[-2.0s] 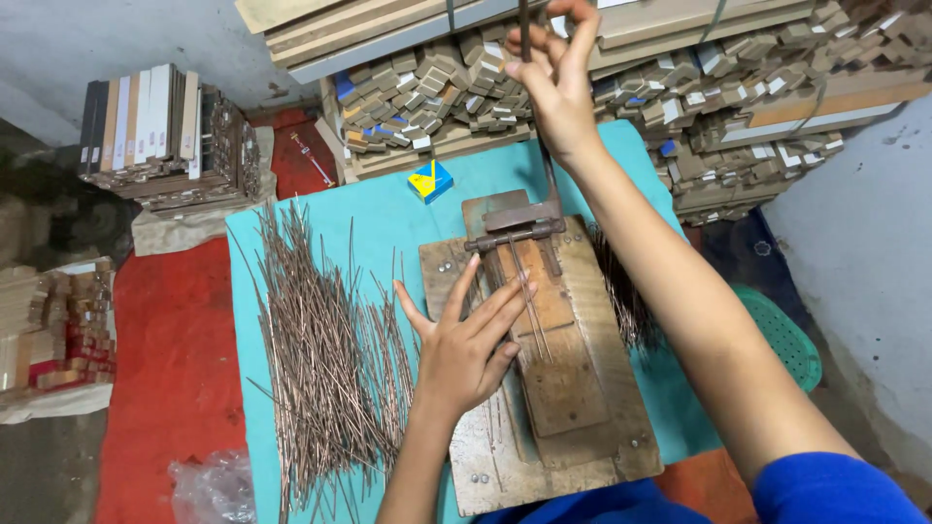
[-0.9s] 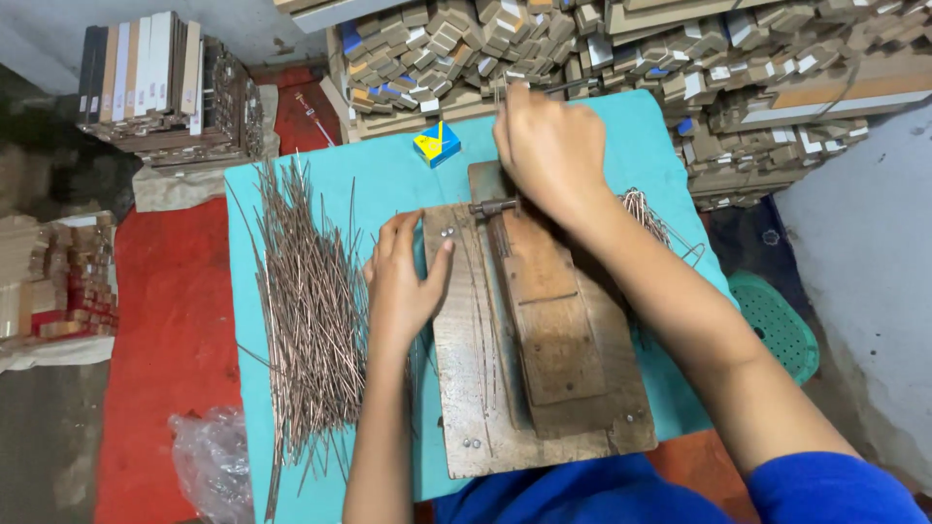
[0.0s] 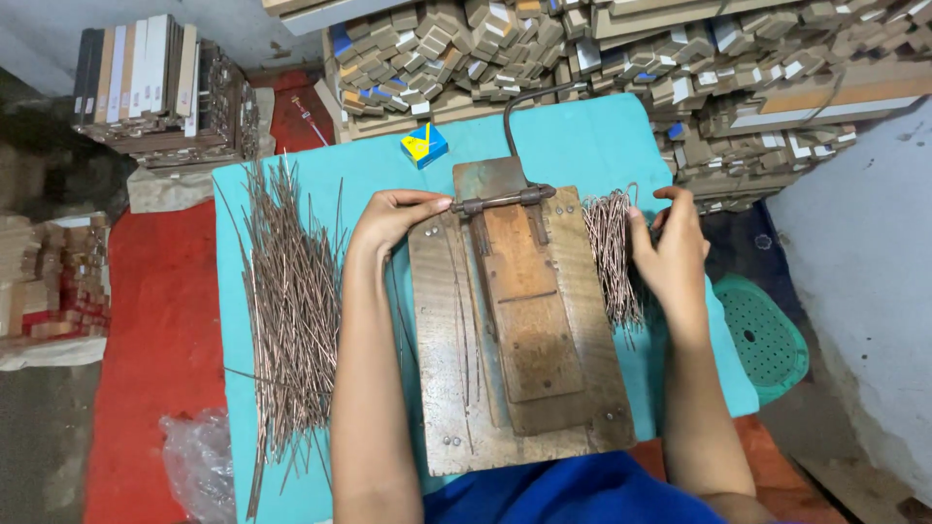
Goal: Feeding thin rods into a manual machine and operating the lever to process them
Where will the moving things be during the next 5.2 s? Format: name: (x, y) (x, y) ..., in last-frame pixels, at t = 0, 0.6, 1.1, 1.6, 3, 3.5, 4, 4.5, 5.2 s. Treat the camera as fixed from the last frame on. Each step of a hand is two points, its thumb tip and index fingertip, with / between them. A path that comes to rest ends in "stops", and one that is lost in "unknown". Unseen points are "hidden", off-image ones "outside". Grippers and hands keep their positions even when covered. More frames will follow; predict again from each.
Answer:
bent metal lever handle: (508, 119) (508, 119) (508, 119) (508, 119) (508, 119) (508, 119) (508, 119) (508, 119) (512, 41)
few thin copper rods: (462, 306) (452, 275) (457, 250) (447, 286) (514, 105) (527, 69) (498, 146) (495, 184) (496, 167)
left hand: (453, 204)/(445, 193) (429, 173)/(420, 171) (417, 137)/(397, 122) (455, 221)/(452, 211) (457, 237)/(463, 200) (480, 273)/(491, 242) (504, 293)/(511, 248) (519, 316)/(528, 266) (532, 332)/(527, 261)
right hand: (636, 213)/(660, 197) (669, 222)/(691, 197) (597, 250)/(593, 225) (437, 299)/(437, 284) (509, 101)/(509, 92) (516, 92)/(514, 86) (493, 162)/(494, 160) (496, 179)/(485, 181) (487, 14)/(497, 30)

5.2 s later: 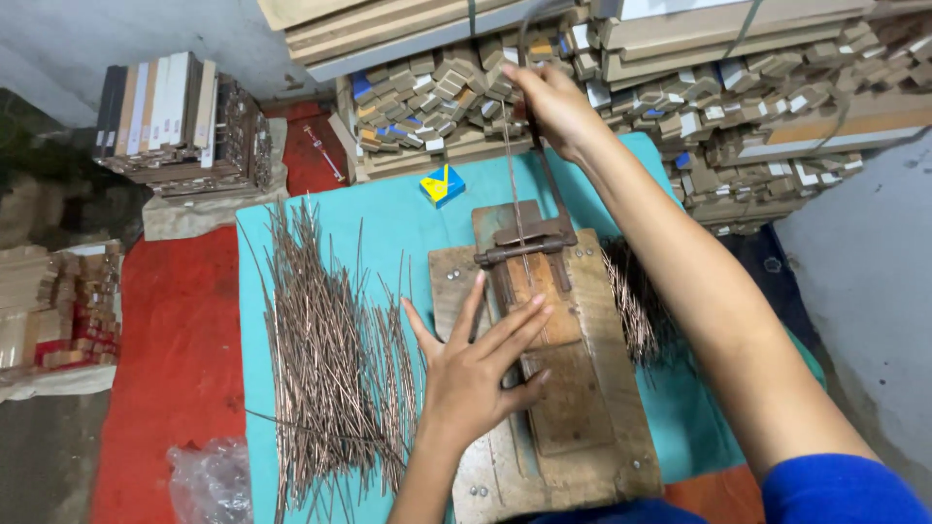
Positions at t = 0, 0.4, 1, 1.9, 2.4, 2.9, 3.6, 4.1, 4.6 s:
bent metal lever handle: (527, 90) (602, 115) (655, 356) (536, 95) (518, 163) stops
few thin copper rods: (518, 218) (531, 279) (542, 322) (538, 317) (537, 320) (518, 230) (619, 253) hidden hidden
left hand: (554, 378)/(549, 308) (551, 376)/(545, 308) (536, 382)/(541, 317) (537, 371)/(541, 313) (535, 368)/(536, 314) (416, 357)/(411, 322) (384, 351)/(378, 345) (378, 360)/(383, 357) (365, 302)/(358, 281)
right hand: (504, 67)/(511, 79) (606, 157)/(636, 80) (627, 462)/(626, 446) (523, 82)/(562, 42) (516, 246)/(554, 262) (512, 187)/(531, 198) (615, 255)/(628, 254) (618, 278)/(629, 253) (621, 283)/(624, 249)

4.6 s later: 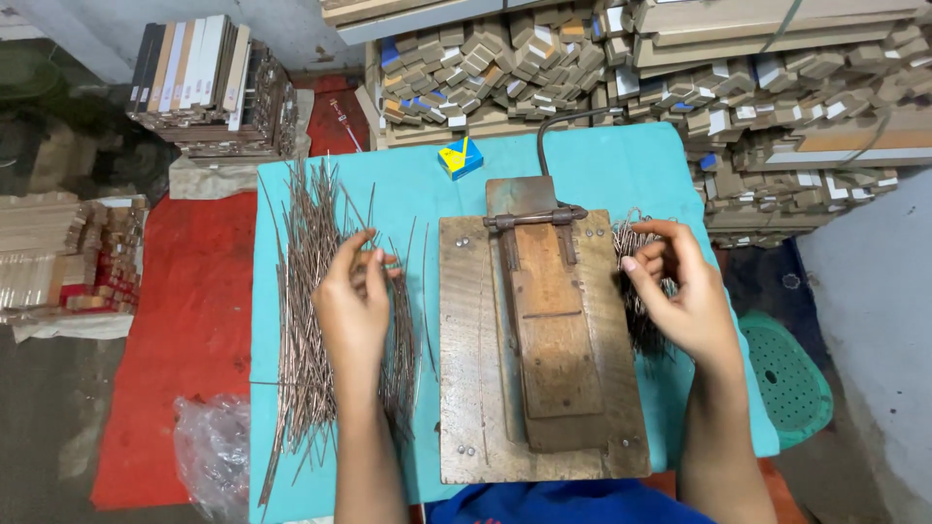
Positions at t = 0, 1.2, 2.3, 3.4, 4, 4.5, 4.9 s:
bent metal lever handle: (540, 137) (540, 137) (540, 137) (540, 137) (542, 125) (612, 46) (681, 321)
few thin copper rods: (390, 291) (574, 204) (557, 101) (527, 183) (531, 190) (539, 242) (546, 289)
left hand: (377, 256)/(373, 235) (567, 227)/(578, 204) (507, 225)/(522, 191) (540, 313)/(554, 260) (561, 379)/(556, 290) (559, 379)/(555, 289) (552, 372)/(555, 291)
right hand: (632, 262)/(638, 229) (545, 271)/(537, 260) (538, 148)/(537, 140) (526, 119)/(520, 124) (530, 95)/(533, 114) (629, 4)/outside (662, 476)/(662, 455)

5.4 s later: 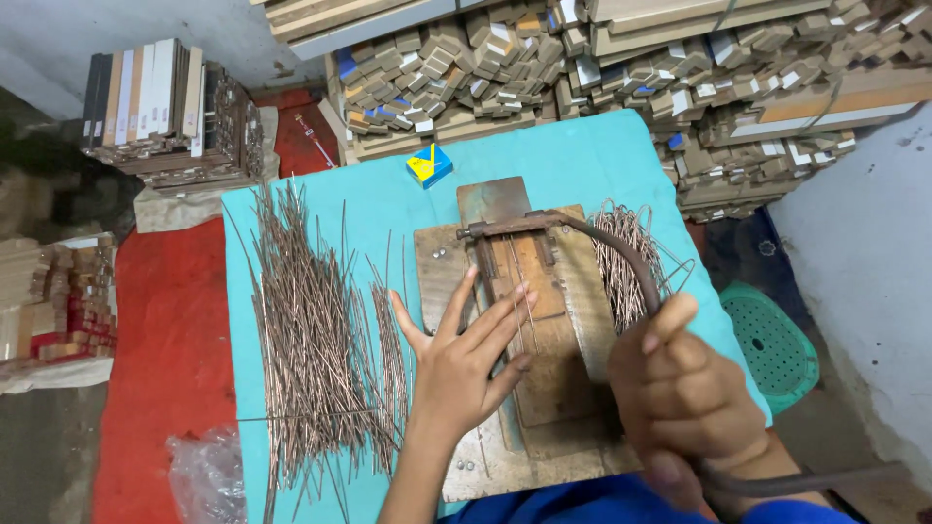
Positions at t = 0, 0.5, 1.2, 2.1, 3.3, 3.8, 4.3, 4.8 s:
bent metal lever handle: (655, 306) (577, 215) (507, 135) stops
few thin copper rods: (521, 295) (520, 284) (518, 298) (613, 168) hidden hidden hidden hidden
few thin copper rods: hidden hidden hidden hidden (320, 284) (367, 246) (521, 226) (555, 192)
left hand: (537, 357)/(534, 296) (530, 359)/(534, 294) (527, 357)/(527, 298) (347, 324)/(307, 310) (313, 287)/(302, 266) (367, 258)/(360, 231) (532, 202)/(553, 171) (570, 182)/(593, 157)

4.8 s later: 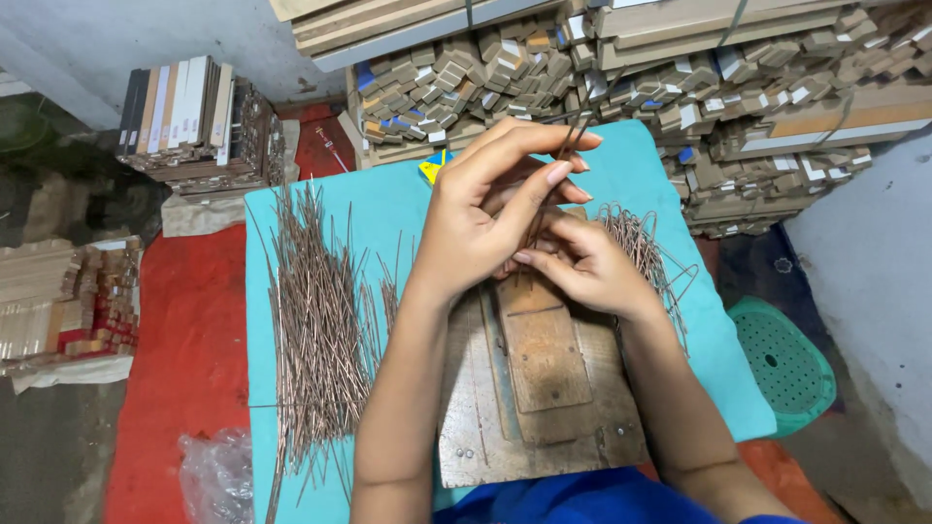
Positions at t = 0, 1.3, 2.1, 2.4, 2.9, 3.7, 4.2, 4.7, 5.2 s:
few thin copper rods: (555, 182) (544, 200) (527, 197) (528, 197) (520, 191) (513, 193) (514, 208) (513, 205) (518, 135)
left hand: (565, 166)/(586, 142) (540, 249)/(547, 222) (535, 247)/(536, 223) (528, 243)/(530, 219) (519, 238)/(524, 218) (512, 235)/(516, 213) (520, 242)/(520, 218) (522, 241)/(521, 221) (489, 221)/(492, 198)
right hand: (523, 256)/(519, 243) (520, 270)/(522, 259) (523, 268)/(528, 265) (520, 269)/(528, 264) (524, 266)/(522, 263) (550, 244)/(540, 241) (557, 214)/(547, 198) (502, 193)/(496, 181) (507, 136)/(510, 132)

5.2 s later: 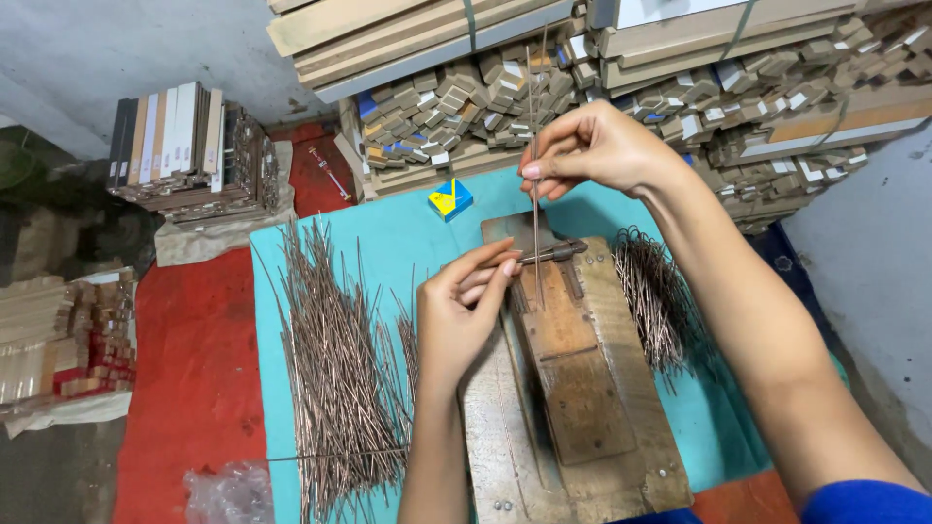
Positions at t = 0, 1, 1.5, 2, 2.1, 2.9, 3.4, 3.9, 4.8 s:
bent metal lever handle: (530, 172) (530, 172) (530, 172) (527, 133) (532, 98) (677, 343) (663, 213) (522, 137) (523, 175)
few thin copper rods: (534, 175) (516, 210) (520, 233) (520, 229) (523, 230) (550, 342) (540, 336) (535, 325) (521, 235)
left hand: (511, 267)/(512, 242) (534, 291)/(541, 261) (563, 354)/(562, 288) (559, 350)/(562, 291) (556, 348)/(561, 289) (584, 442)/(559, 320) (574, 434)/(553, 324) (571, 424)/(549, 320) (510, 368)/(468, 304)
right hand: (524, 177)/(526, 171) (508, 188)/(509, 187) (515, 215)/(506, 218) (514, 93)/(514, 124) (517, 67)/(515, 89) (657, 474)/(664, 447) (641, 322)/(666, 277) (506, 146)/(523, 124) (535, 189)/(535, 195)

